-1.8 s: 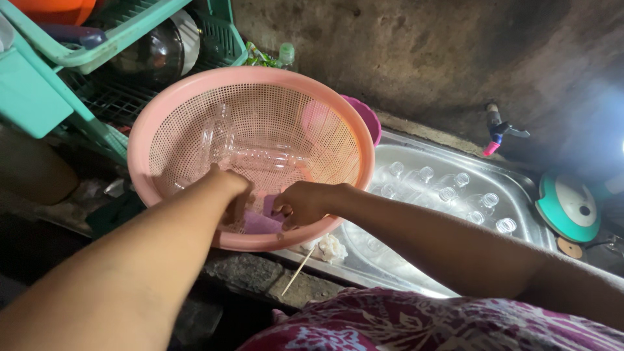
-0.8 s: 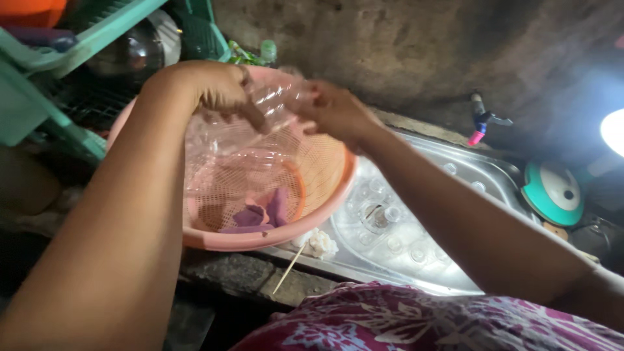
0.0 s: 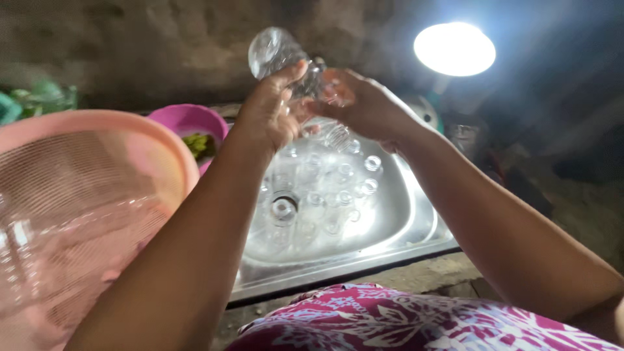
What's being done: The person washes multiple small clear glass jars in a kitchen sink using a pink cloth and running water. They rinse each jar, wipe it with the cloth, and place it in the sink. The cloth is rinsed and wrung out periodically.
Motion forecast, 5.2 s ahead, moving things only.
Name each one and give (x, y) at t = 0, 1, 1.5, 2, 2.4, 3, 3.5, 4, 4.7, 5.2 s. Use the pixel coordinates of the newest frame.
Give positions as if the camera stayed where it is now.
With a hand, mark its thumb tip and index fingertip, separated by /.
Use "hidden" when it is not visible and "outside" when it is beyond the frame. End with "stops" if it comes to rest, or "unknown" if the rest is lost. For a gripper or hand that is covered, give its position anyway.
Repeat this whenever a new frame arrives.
clear plastic bottle: (330, 109) (377, 123) (323, 116) (289, 109) (292, 127) (289, 144) (290, 149) (289, 150) hidden hidden
clear plastic bottle: (281, 59) (304, 165) (259, 184) (260, 163) (272, 163) hidden hidden hidden hidden hidden
left hand: (302, 65)/(295, 76) (312, 137)/(314, 144) (263, 170)/(264, 170) (266, 146)/(269, 141) (279, 151)/(280, 148) (270, 149)/(273, 144) (273, 146)/(275, 141) (270, 147)/(272, 138) (94, 149)/(75, 140) (36, 250)/outside
right hand: (311, 103)/(322, 77) (376, 109)/(385, 87) (332, 103)/(337, 80) (294, 99)/(291, 80) (291, 121)/(287, 105) (288, 136)/(284, 121) (290, 142)/(282, 125) (291, 145)/(283, 125) (129, 142)/(115, 125) (58, 273)/(64, 229)

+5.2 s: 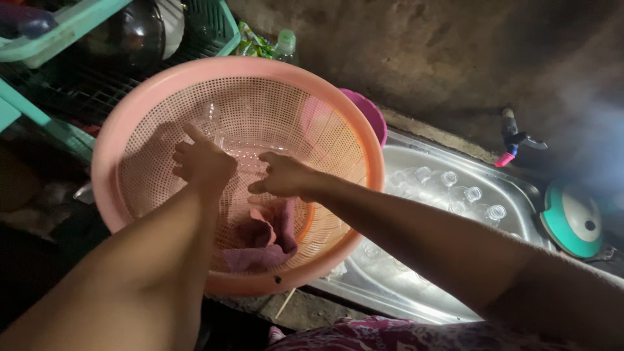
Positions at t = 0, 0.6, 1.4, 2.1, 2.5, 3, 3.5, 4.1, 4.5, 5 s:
clear plastic bottle: (207, 132) (230, 117) (517, 151) (588, 251) (602, 273) (566, 277) (535, 276) (540, 272) (542, 276) (544, 280)
left hand: (230, 159)/(181, 125) (253, 115)/(218, 98) (531, 182)/(500, 110) (541, 253)/(528, 217) (529, 263)/(523, 231) (527, 270)/(533, 247) (507, 279)/(516, 260) (516, 274)/(522, 254) (513, 170)/(508, 157) (297, 168)/(293, 142)
right hand: (249, 190)/(259, 155) (264, 120)/(267, 128) (537, 102)/(544, 91) (606, 232)/(618, 211) outside (591, 278)/(592, 260) (548, 284)/(553, 268) (548, 277)/(565, 255) (519, 158)/(515, 150) (339, 196)/(332, 157)

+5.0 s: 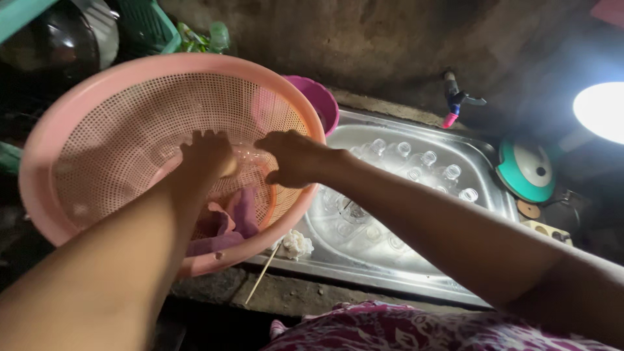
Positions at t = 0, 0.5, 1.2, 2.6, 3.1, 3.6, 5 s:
clear plastic bottle: (229, 158) (231, 165) (285, 119) (544, 153) (516, 166) (503, 172) hidden
left hand: (229, 160)/(221, 133) (228, 168)/(227, 140) (306, 138)/(293, 86) (546, 168)/(537, 136) (522, 179)/(520, 163) (505, 181)/(503, 173) (492, 109)/(494, 107)
right hand: (267, 183)/(255, 143) (276, 188)/(273, 160) (324, 62)/(338, 50) (562, 160)/(568, 141) (526, 171)/(527, 155) (513, 177)/(512, 160) (497, 115)/(496, 109)

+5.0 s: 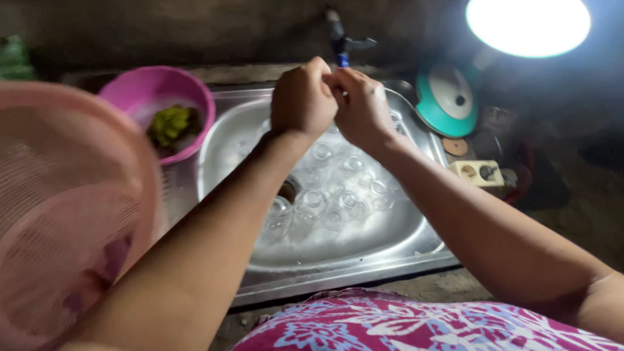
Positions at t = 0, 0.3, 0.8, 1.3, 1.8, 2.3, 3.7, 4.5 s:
pink plastic colander basket: (54, 214) (54, 214) (54, 214) (54, 214) (85, 206) (121, 194) (174, 159) (190, 194)
pink-purple cloth: (99, 273) (107, 278) (120, 285) (85, 188) (117, 170) (140, 173) (172, 270) (150, 325)
left hand: (327, 82)/(329, 79) (143, 125)/(130, 118) (109, 281)/(100, 292) outside outside outside outside outside
right hand: (334, 88)/(328, 81) (159, 126)/(147, 112) (73, 229)/(58, 209) (54, 200)/(35, 195) (92, 178)/(89, 156) (112, 180)/(104, 156) (159, 312)/(150, 294) outside

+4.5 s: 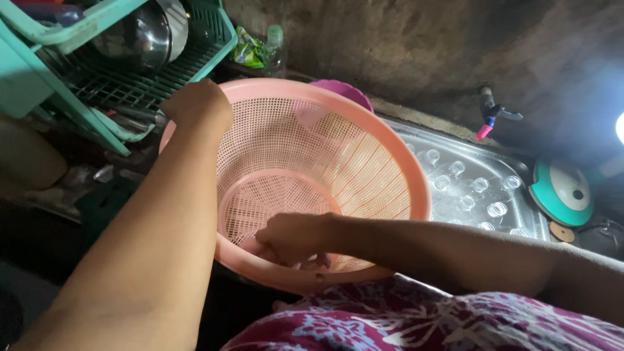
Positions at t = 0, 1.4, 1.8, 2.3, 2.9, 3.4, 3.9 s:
pink plastic colander basket: (294, 187) (295, 188) (308, 184) (306, 183) (301, 188) (303, 188) (299, 185)
pink-purple cloth: (293, 253) (294, 194) (295, 176) (296, 185) (292, 203) (297, 203) (302, 206)
left hand: (218, 107)/(206, 96) (274, 202)/(266, 183) (274, 199)/(263, 183) (275, 198)/(260, 186) (279, 191)/(260, 183) (286, 186)/(264, 182) (285, 190)/(260, 190)
right hand: (273, 261)/(265, 256) (259, 206)/(250, 205) (288, 191)/(287, 186) (281, 206)/(271, 202) (257, 231)/(255, 230) (256, 234)/(254, 226) (294, 220)/(288, 212)

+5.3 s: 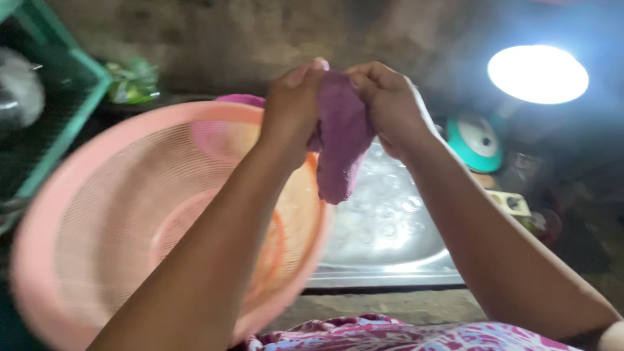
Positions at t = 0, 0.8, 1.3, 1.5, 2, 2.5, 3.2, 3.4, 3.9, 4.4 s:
pink-purple cloth: (341, 132) (501, 185) (510, 183) (507, 183) (494, 185) (504, 186) (498, 183) (501, 182) (507, 166) (500, 158)
left hand: (318, 62)/(332, 79) (503, 146)/(495, 134) (484, 182)/(471, 170) (478, 164)/(463, 149) (453, 150)/(449, 155) (459, 161)/(447, 158) (452, 152)/(434, 161) (451, 159)/(456, 154) (492, 140)/(523, 123) (466, 169)/(472, 163)
right hand: (355, 76)/(344, 79) (533, 162)/(518, 107) (517, 149)/(517, 141) (532, 166)/(508, 144) (552, 156)/(532, 150) (557, 149)/(538, 143) (558, 143)/(536, 135) (549, 153)/(537, 137) (550, 122)/(508, 134) (519, 126)/(512, 129)

